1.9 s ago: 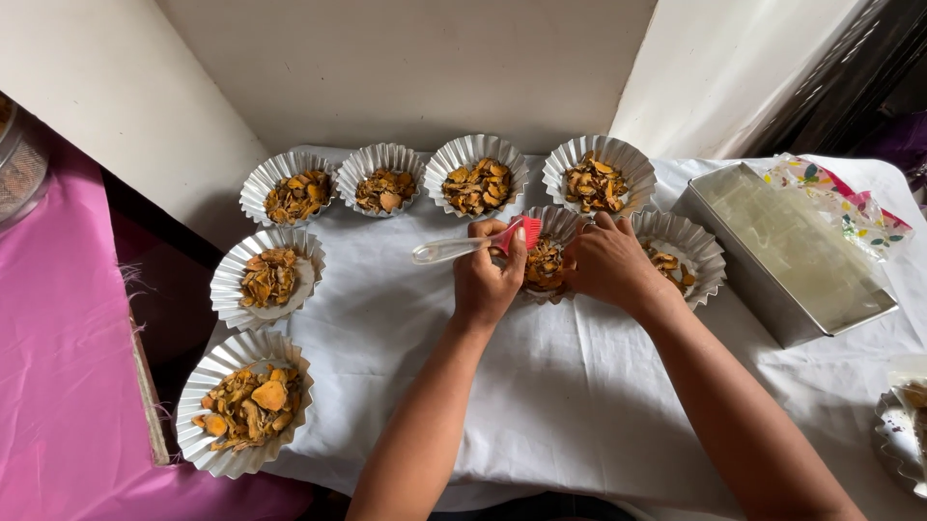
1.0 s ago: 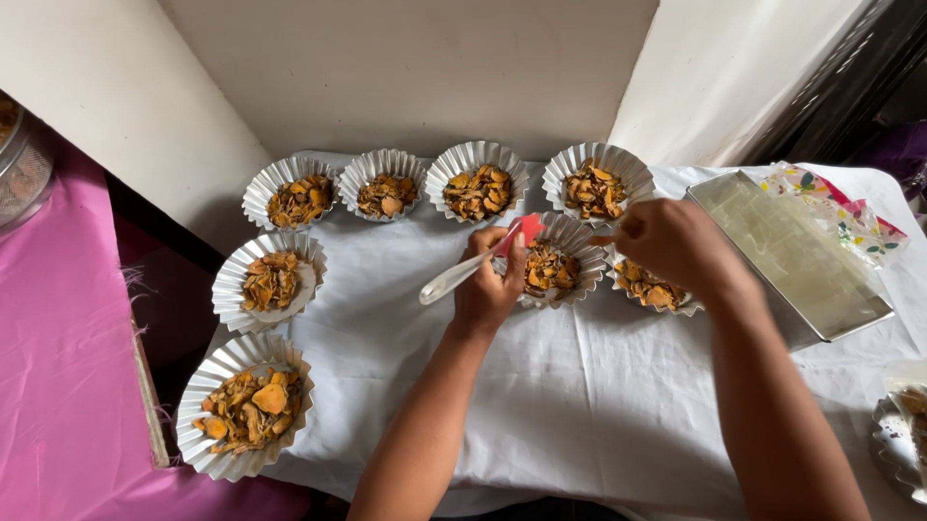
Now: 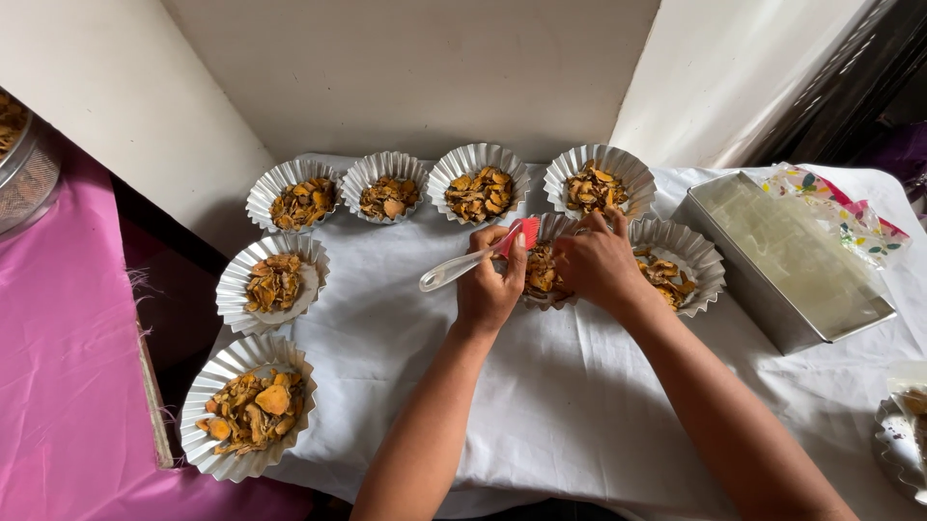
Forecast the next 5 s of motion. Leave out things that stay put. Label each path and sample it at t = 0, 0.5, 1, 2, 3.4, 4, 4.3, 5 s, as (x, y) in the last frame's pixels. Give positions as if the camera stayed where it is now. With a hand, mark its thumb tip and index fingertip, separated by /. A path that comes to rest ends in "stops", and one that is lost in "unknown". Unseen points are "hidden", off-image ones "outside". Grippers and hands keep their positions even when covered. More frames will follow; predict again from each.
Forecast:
red silicone brush with clear handle: (482, 255) (509, 268) (518, 270) (490, 260) (478, 253) (479, 253) (474, 252) (500, 261)
left hand: (521, 235)/(507, 229) (541, 255)/(528, 250) (549, 256)/(540, 247) (528, 243)/(516, 234) (523, 233)/(511, 228) (523, 235)/(511, 230) (520, 234)/(508, 231) (539, 247)/(528, 238)
right hand: (558, 262)/(558, 261) (569, 223)/(569, 231) (573, 222)/(573, 230) (565, 267)/(563, 263) (586, 259)/(598, 255) (570, 277)/(572, 270) (560, 256)/(559, 253) (564, 221)/(558, 225)

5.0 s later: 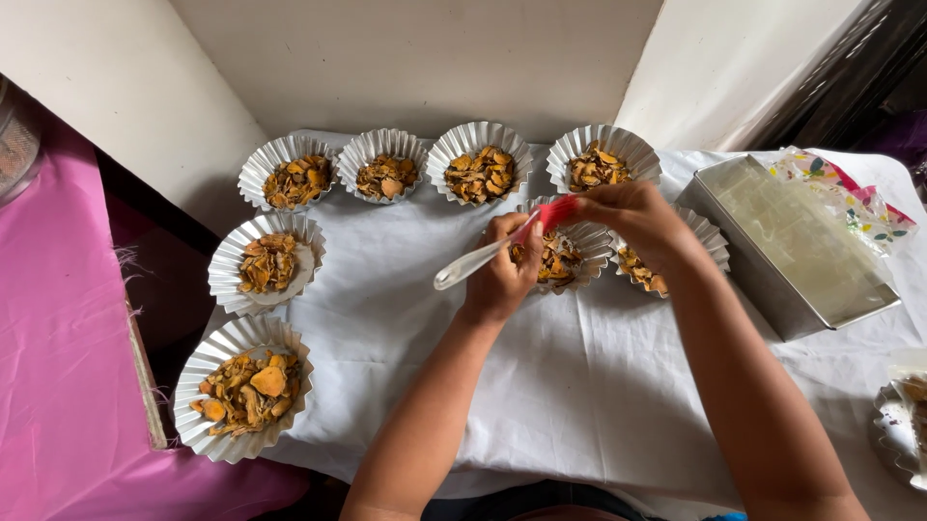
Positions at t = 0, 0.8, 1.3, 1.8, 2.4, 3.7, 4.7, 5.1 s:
red silicone brush with clear handle: (501, 245) (479, 236) (491, 247) (490, 242) stops
left hand: (542, 230)/(530, 221) (522, 215)/(508, 208) (540, 232)/(524, 223) (532, 228)/(520, 222) (531, 230)/(518, 223) (530, 229)/(519, 223) (530, 221)/(517, 215) (529, 223)/(515, 214)
right hand: (568, 204)/(561, 208) (554, 260)/(553, 252) (561, 231)/(562, 229) (571, 220)/(572, 220) (674, 245)/(699, 252) (574, 230)/(568, 227) (567, 246)/(564, 244) (558, 250)/(564, 257)

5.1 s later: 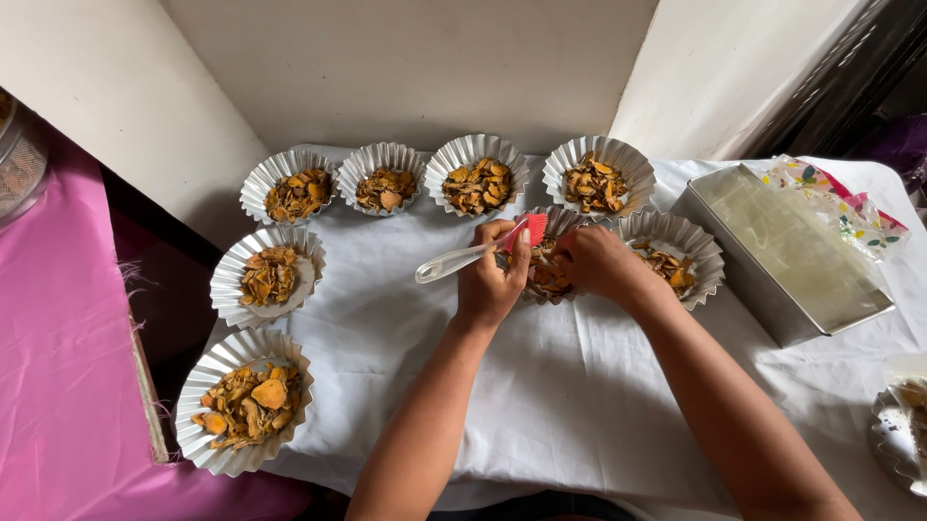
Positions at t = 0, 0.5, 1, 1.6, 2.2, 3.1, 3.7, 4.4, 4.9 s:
red silicone brush with clear handle: (485, 249) (487, 260) (491, 250) (480, 247) (476, 260) (494, 251) (491, 251) (511, 264) (517, 247)
left hand: (526, 234)/(513, 225) (529, 238)/(515, 231) (529, 243)/(520, 236) (518, 230)/(508, 226) (524, 239)/(511, 232) (531, 242)/(523, 235) (529, 235)/(519, 230) (546, 249)/(538, 244) (532, 243)/(532, 240)
right hand: (556, 260)/(563, 267) (575, 237)/(569, 232) (640, 224)/(650, 236) (549, 267)/(554, 264) (570, 233)/(570, 234) (693, 238)/(716, 256) (563, 267)/(570, 265) (580, 235)/(578, 233) (672, 240)/(693, 257)

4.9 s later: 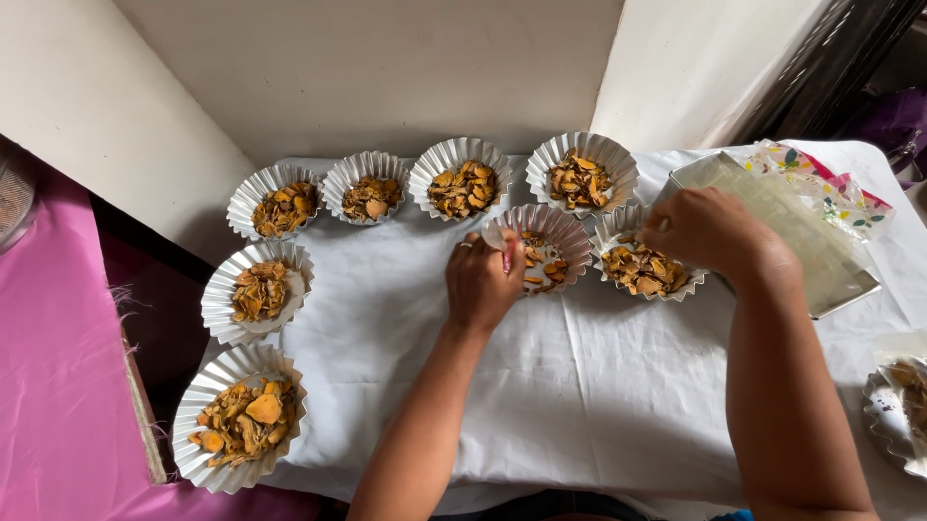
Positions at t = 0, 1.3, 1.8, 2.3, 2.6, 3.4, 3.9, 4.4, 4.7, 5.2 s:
red silicone brush with clear handle: (501, 249) (477, 258) (473, 267) (470, 259) (469, 258) (486, 262) (482, 265) (459, 259) stops
dried turmeric slice: hidden (557, 222) (574, 202) hidden hidden hidden hidden hidden hidden hidden
left hand: (516, 244)/(516, 241) (518, 242)/(505, 238) (511, 245)/(502, 240) (507, 235)/(496, 229) (507, 235)/(496, 230) (520, 248)/(511, 246) (522, 250)/(513, 246) (498, 235)/(491, 231) stops
right hand: (653, 233)/(676, 249) (553, 230)/(551, 228) (582, 208)/(583, 202) (614, 219)/(610, 214) (541, 264)/(554, 253) (545, 224)/(543, 217) (592, 217)/(595, 214) (546, 252)/(548, 258) stops

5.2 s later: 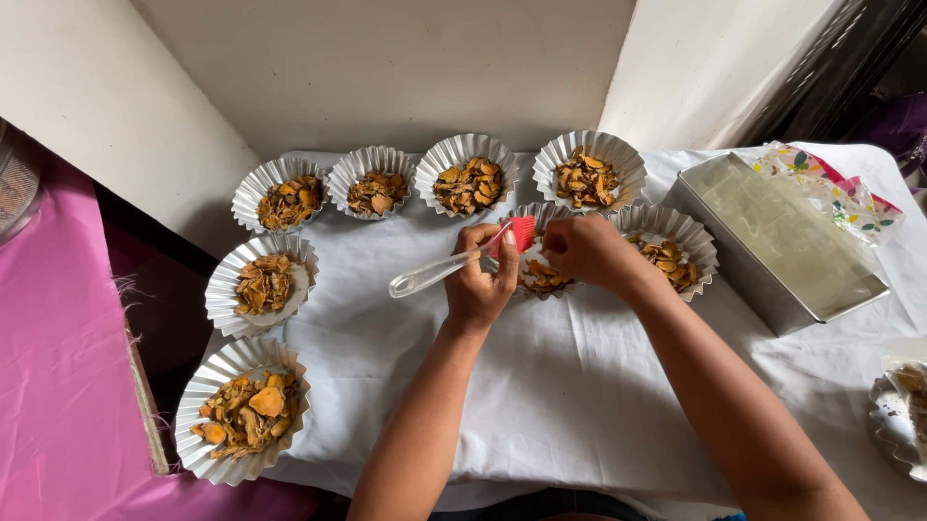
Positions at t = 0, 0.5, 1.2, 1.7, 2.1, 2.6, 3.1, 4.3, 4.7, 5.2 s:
red silicone brush with clear handle: (466, 256) (476, 254) (458, 250) (465, 262) (482, 254) (473, 251) (473, 252) (448, 244) (453, 246) (478, 253)
dried turmeric slice: hidden hidden hidden (553, 233) (587, 210) hidden hidden hidden hidden hidden
left hand: (508, 234)/(499, 229) (523, 236)/(514, 231) (501, 226)/(491, 220) (510, 237)/(499, 232) (525, 243)/(518, 239) (514, 236)/(505, 231) (515, 236)/(506, 231) (492, 227)/(483, 228) (495, 228)/(488, 229) (526, 237)/(517, 235)
right hand: (549, 255)/(550, 254) (551, 222)/(551, 216) (539, 274)/(538, 260) (563, 228)/(562, 227) (597, 215)/(599, 212) (555, 271)/(554, 262) (548, 271)/(555, 273) (538, 263)/(534, 249) (539, 275)/(544, 270) (554, 252)/(552, 237)

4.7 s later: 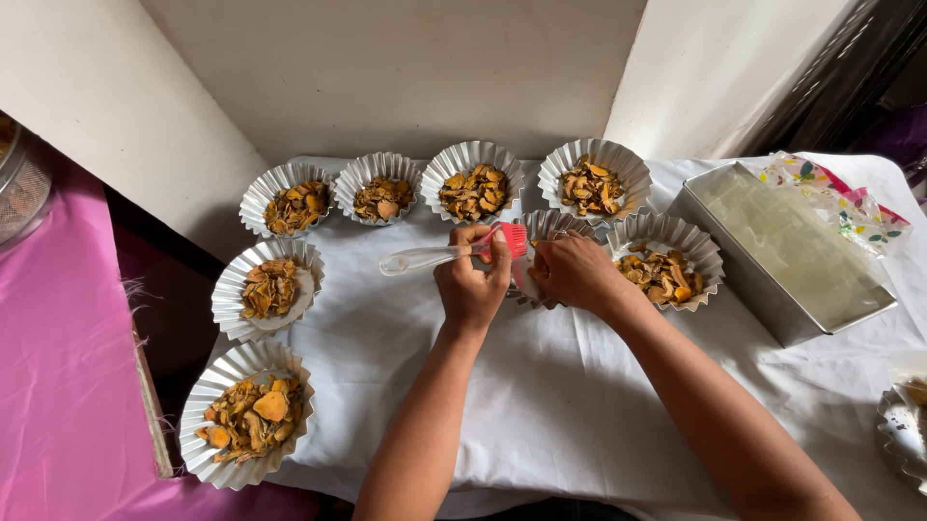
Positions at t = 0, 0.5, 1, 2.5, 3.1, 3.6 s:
red silicone brush with clear handle: (456, 252) (480, 259) (483, 257) (495, 257) (471, 252) (473, 251)
left hand: (498, 234)/(491, 235) (528, 243)/(520, 241) (524, 243)/(515, 239) (532, 246)/(525, 245) (514, 241)/(506, 240) (512, 242)/(505, 241)
right hand: (542, 281)/(546, 276) (556, 259)/(555, 243) (626, 238)/(627, 223) (562, 241)/(562, 222) (580, 261)/(566, 246) (570, 265)/(569, 272)

